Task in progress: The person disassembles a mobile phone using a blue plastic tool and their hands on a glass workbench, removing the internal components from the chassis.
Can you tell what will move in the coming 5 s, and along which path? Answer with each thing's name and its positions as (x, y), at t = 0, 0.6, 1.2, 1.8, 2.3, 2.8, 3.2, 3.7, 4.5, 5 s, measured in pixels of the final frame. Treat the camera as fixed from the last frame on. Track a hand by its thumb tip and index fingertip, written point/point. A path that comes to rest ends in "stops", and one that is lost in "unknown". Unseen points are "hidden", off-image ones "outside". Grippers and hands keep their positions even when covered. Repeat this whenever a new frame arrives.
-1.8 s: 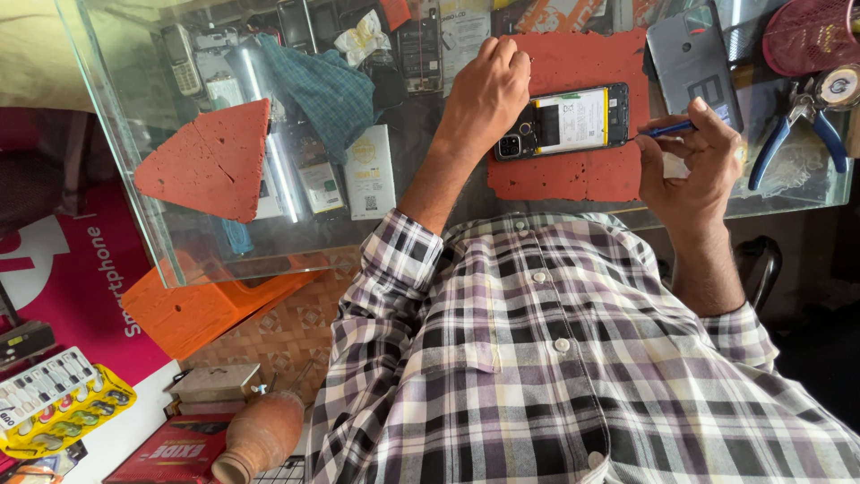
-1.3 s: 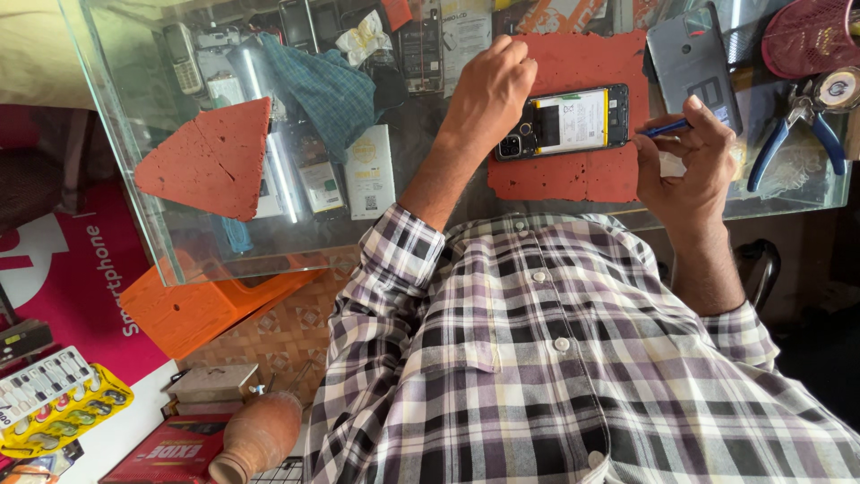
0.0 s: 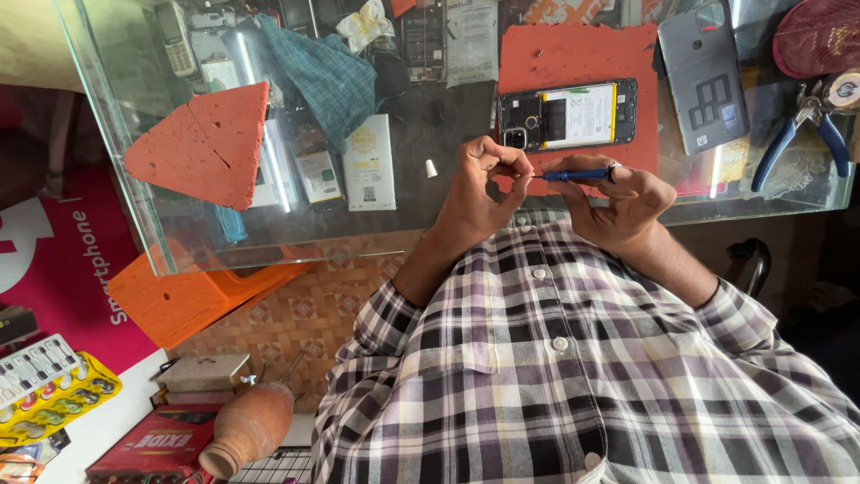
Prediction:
blue precision screwdriver: (575, 175) (555, 170) (538, 150) stops
left hand: (530, 179)/(501, 148) (530, 170)/(505, 146) (511, 167)/(500, 134) (513, 167)/(505, 137) (513, 168)/(504, 136) (514, 164)/(503, 133) (519, 154)/(490, 107) (519, 74)/(518, 65) (534, 58)/(526, 54) (483, 125)/(467, 110)
right hand: (563, 177)/(616, 175) (548, 177)/(568, 168) (545, 153)/(562, 146) (546, 152)/(563, 145) (546, 153)/(563, 146) (539, 155)/(557, 142) (520, 159)/(539, 148) (517, 167)/(543, 154) (523, 153)/(550, 132) (526, 148)/(549, 141)

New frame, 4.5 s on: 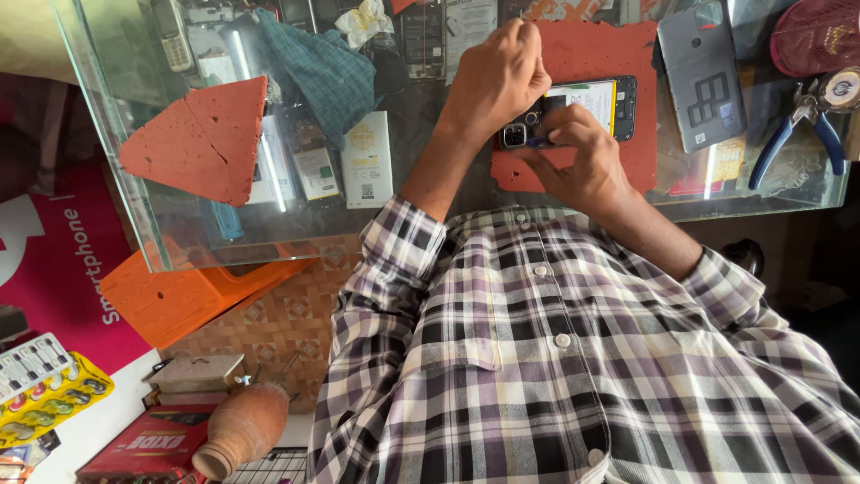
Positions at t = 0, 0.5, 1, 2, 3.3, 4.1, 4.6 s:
blue precision screwdriver: (536, 141) (532, 145) (533, 146) (542, 161) (529, 111) (528, 103) (521, 103)
left hand: (532, 56)/(524, 51) (481, 122)/(465, 107) (487, 151)/(467, 137) (510, 160)/(485, 144) (493, 137)/(490, 103) (489, 135)/(483, 99) (490, 138)/(483, 99)
right hand: (521, 150)/(549, 129) (525, 146)/(548, 138) (530, 152)/(552, 149) (526, 167)/(567, 160) (536, 117)/(547, 106) (534, 110)/(549, 99) (529, 110)/(539, 97)

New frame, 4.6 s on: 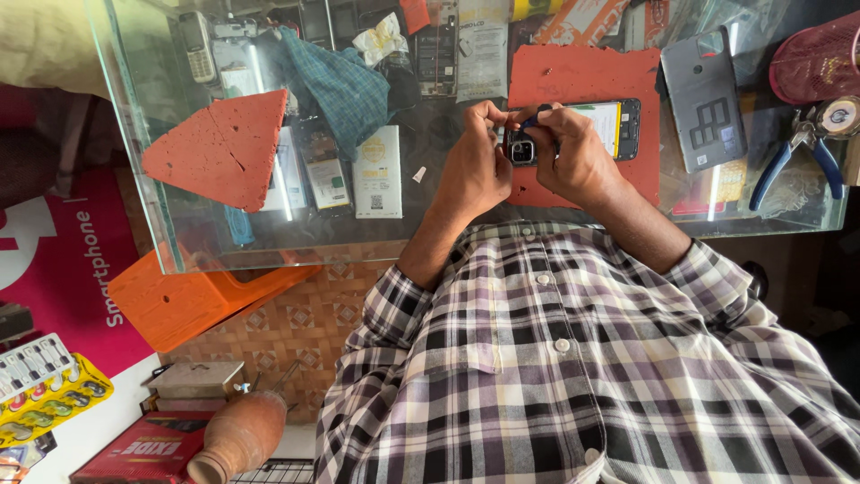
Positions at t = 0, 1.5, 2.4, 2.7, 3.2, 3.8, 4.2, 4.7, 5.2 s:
blue precision screwdriver: (531, 120) (554, 109) (555, 125) (547, 124) (527, 105) (520, 107) (520, 104) (522, 108) (518, 101)
left hand: (499, 152)/(494, 115) (515, 134)/(510, 124) (519, 140)/(488, 117) (519, 137)/(487, 117) (494, 129)/(493, 80) (494, 130)/(486, 85) (507, 137)/(492, 96) (513, 134)/(493, 93) (486, 124)/(489, 100)
right hand: (538, 127)/(548, 114) (553, 121)/(579, 101) (548, 130)/(585, 123) (544, 132)/(571, 121) (536, 111)/(549, 97) (531, 111)/(544, 101) (518, 117)/(536, 89) stops

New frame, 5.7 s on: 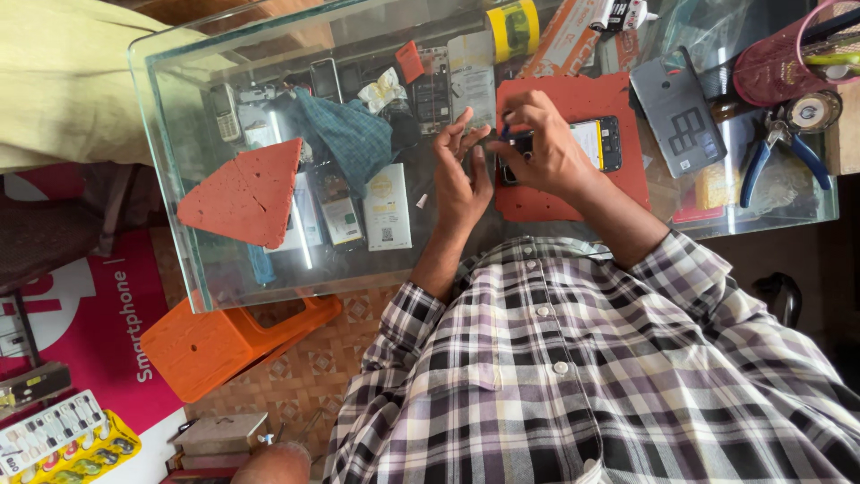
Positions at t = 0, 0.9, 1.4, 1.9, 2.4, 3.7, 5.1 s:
blue precision screwdriver: (505, 132) (687, 87) (688, 146) (669, 147) (649, 141) (630, 150) (558, 199)
gray phone back cover: (679, 113) (679, 113) (679, 113) (674, 116) (654, 111) (635, 103) (635, 103)
left hand: (476, 148)/(466, 128) (498, 135)/(494, 124) (518, 197)/(496, 135) (521, 189)/(501, 137) (518, 192)/(497, 141) (490, 134)/(488, 126) (514, 206)/(495, 192)
right hand: (497, 139)/(520, 112) (656, 84)/(736, 87) (664, 146)/(731, 142) (646, 155)/(712, 137) (628, 148)/(686, 125) (625, 162)/(621, 149) (547, 204)/(590, 194)

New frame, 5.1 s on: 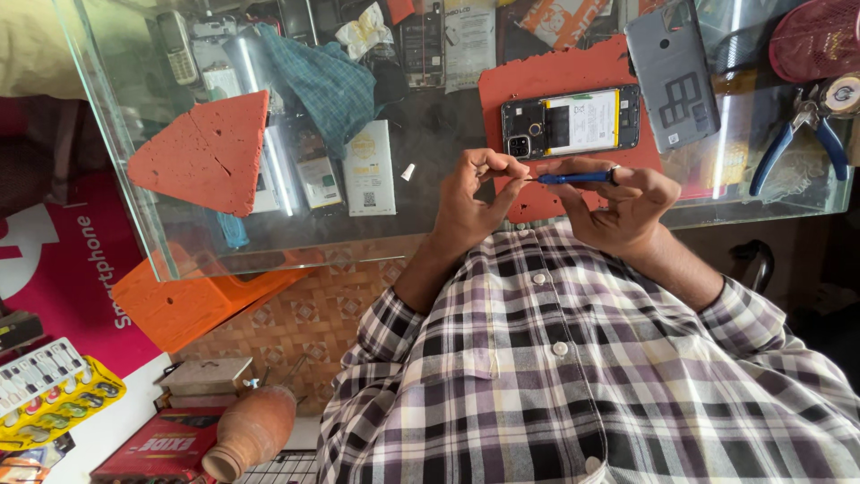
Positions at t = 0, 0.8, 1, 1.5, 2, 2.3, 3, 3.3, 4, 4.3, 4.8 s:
blue precision screwdriver: (575, 177) (581, 179) (636, 134) (673, 96) (669, 89) (666, 88) (662, 89) (673, 90) (666, 93) (653, 118) (559, 178)
left hand: (522, 180)/(501, 163) (554, 170)/(536, 147) (599, 149)/(595, 104) (594, 130)/(638, 89) (593, 120)/(621, 77) (513, 66)/(523, 48) (505, 84)/(498, 98) (506, 80)/(504, 81) (476, 151)/(450, 134) (502, 174)/(469, 152) (515, 183)/(478, 167)
right hand: (561, 181)/(615, 177) (575, 181)/(598, 173) (628, 134)/(658, 140) (667, 105)/(705, 94) (648, 99)/(705, 84) (638, 100)/(706, 84) (644, 97)/(697, 78) (652, 93)/(700, 85) (655, 94)/(697, 90) (628, 115)/(689, 108) (540, 182)/(592, 180)

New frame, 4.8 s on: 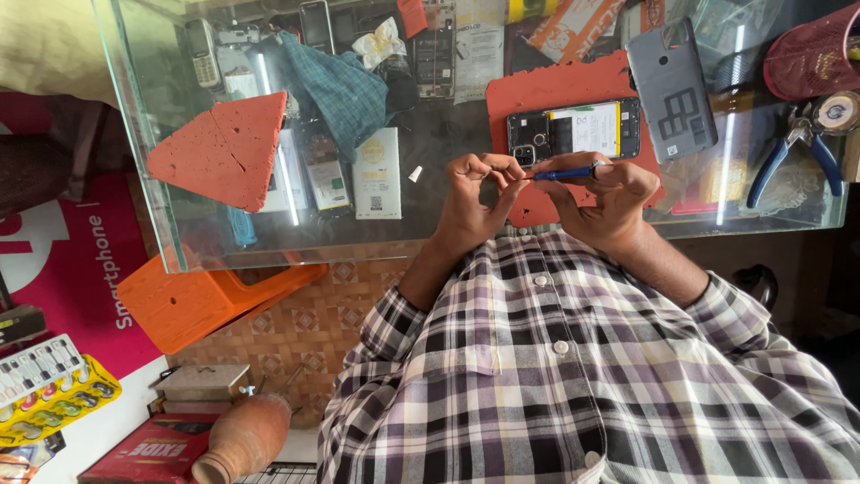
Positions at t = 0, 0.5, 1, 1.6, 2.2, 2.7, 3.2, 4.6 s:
blue precision screwdriver: (564, 173) (534, 168) (522, 161) (517, 155) (520, 166) (542, 152) (564, 139) (535, 138)
left hand: (522, 182)/(487, 164) (517, 175)/(486, 156) (502, 174)/(483, 150) (487, 117)/(490, 102) (522, 100)/(515, 104) (527, 93)/(518, 97) (522, 91)/(517, 88) (513, 150)/(503, 125)
right hand: (546, 179)/(597, 174) (533, 174)/(553, 165) (527, 166)/(536, 156) (508, 177)/(523, 164) (518, 173)/(536, 156) (513, 176)/(530, 152) (548, 143)/(588, 124) (544, 140)/(553, 134)

